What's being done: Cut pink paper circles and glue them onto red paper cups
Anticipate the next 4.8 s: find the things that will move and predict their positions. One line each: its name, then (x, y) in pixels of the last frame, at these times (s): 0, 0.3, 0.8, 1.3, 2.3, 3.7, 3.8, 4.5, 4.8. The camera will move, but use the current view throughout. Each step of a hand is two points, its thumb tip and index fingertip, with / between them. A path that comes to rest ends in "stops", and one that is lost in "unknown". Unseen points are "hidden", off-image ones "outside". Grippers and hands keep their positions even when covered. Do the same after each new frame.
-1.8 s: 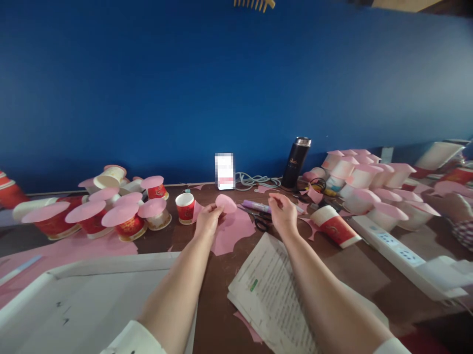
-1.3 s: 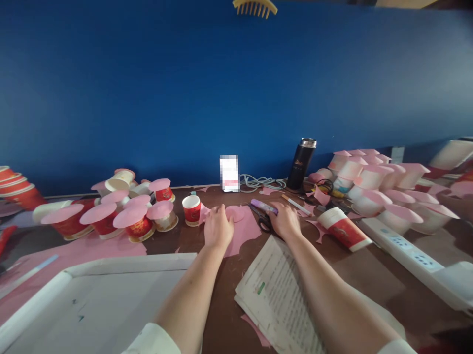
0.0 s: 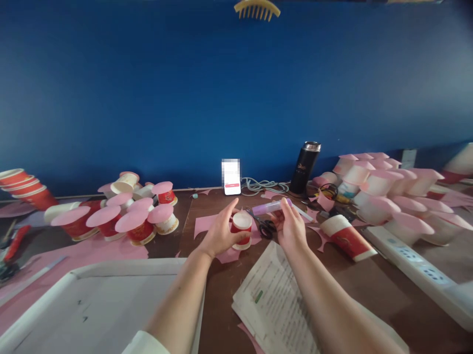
red paper cup: (242, 230) (238, 240) stops
purple and white glue stick: (269, 207) (266, 208) (258, 207) (265, 211) (269, 214) (279, 211) (280, 210) (270, 212) (270, 212)
purple glue stick cap: (258, 210) (254, 212) (242, 214) (252, 223) (262, 230) (258, 228) (257, 228) (209, 205) (215, 211)
left hand: (249, 232)/(237, 198) (245, 226)/(236, 199) (251, 222)/(247, 212) (262, 227)/(250, 220) (269, 233)/(257, 233) (265, 232)/(254, 231) (263, 231)/(254, 227) (216, 204)/(214, 207) (217, 212)/(215, 215)
right hand: (284, 199)/(280, 203) (280, 199)/(276, 202) (270, 204)/(266, 199) (264, 208)/(254, 209) (269, 209)/(261, 222) unknown

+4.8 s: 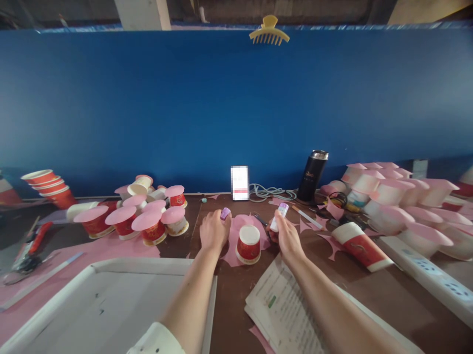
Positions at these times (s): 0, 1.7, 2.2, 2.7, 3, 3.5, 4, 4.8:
purple glue stick cap: (225, 213) (194, 234) stops
left hand: (227, 215)/(224, 218) (254, 252)/(252, 233) (255, 252)/(255, 231) (237, 196)/(244, 184) (235, 195)/(246, 184) (227, 184)/(235, 175) (211, 155)/(212, 157) (266, 241)/(253, 216)
right hand: (276, 213)/(270, 225) (263, 221)/(261, 225) (261, 220)/(261, 214) (271, 212)/(271, 219) (268, 212)/(268, 220) (266, 213)/(267, 220) (271, 212)/(270, 214) (269, 220)/(267, 211)

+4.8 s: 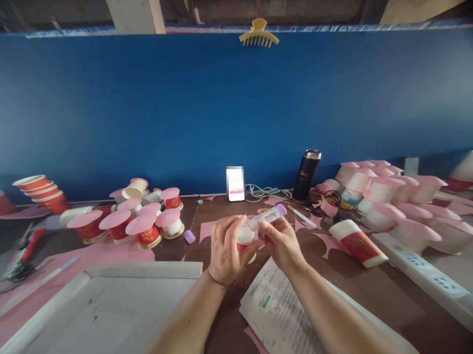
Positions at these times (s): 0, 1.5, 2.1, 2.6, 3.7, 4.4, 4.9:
purple and white glue stick: (267, 217) (254, 225) (257, 222) (263, 216) (258, 217) (251, 221) (237, 234)
left hand: (259, 242)/(244, 217) (249, 235)/(245, 224) (253, 235)/(245, 219) (256, 253)/(246, 219) (255, 250)/(246, 229) (254, 249)/(251, 232) (251, 250)/(255, 236)
right hand: (261, 221)/(260, 212) (272, 214)/(260, 214) (261, 223)/(255, 221) (258, 220)/(256, 212) (253, 224)/(252, 211) (251, 228)/(246, 212) (242, 239)/(235, 225)

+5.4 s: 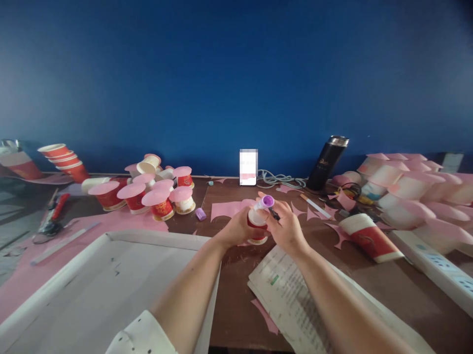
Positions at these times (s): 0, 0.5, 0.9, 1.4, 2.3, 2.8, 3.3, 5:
left hand: (268, 233)/(262, 215) (270, 234)/(267, 220) (271, 235)/(267, 221) (266, 233)/(268, 218) (262, 233)/(265, 225) stops
right hand: (261, 210)/(257, 197) (263, 207)/(260, 194) (265, 208)/(261, 199) (256, 215)/(252, 204) (256, 216)/(253, 204) (262, 213)/(255, 206) (263, 211)/(256, 204) (269, 206)/(270, 198)

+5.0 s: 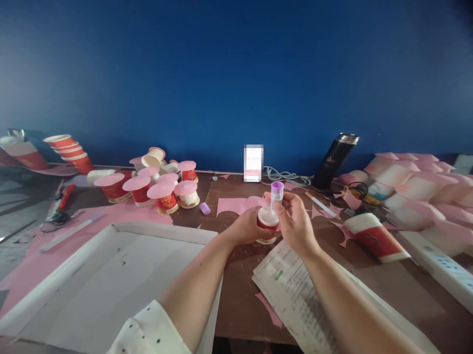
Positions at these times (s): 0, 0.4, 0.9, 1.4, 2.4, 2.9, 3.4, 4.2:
red paper cup: (268, 225) (267, 225) (266, 224) (265, 224) (259, 215) stops
purple and white glue stick: (276, 197) (276, 199) (270, 203) (273, 203) (281, 201) (284, 203) (288, 202) (287, 198)
left hand: (277, 234)/(274, 221) (279, 234)/(275, 221) (273, 232)/(272, 220) (273, 230)/(270, 221) (269, 222)/(263, 209) (270, 223)/(262, 208) (269, 224)/(268, 212) (269, 220)/(261, 209)
right hand: (276, 202)/(276, 195) (271, 206)/(276, 195) (265, 211)/(262, 204) (265, 209)/(262, 201) (269, 206)/(278, 209) (269, 204)/(278, 208) (274, 201)/(279, 198) (275, 202)/(280, 203)

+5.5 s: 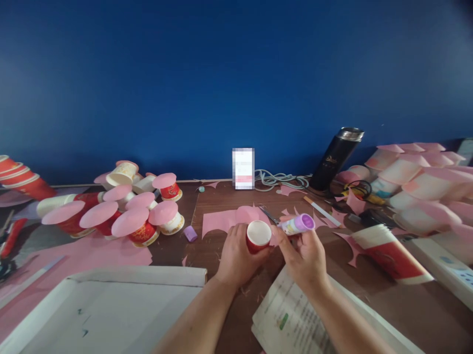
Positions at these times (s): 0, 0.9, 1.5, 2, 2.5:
purple and white glue stick: (297, 225) (294, 231) (304, 226) (297, 222) (286, 232)
left hand: (267, 245)/(255, 232) (270, 247)/(256, 231) (266, 248)/(255, 217) (272, 253)/(262, 229) (265, 249)/(258, 235)
right hand: (276, 231)/(282, 222) (274, 237)/(278, 232) (289, 222)/(289, 221) (279, 225)/(283, 222) (269, 239)/(273, 235)

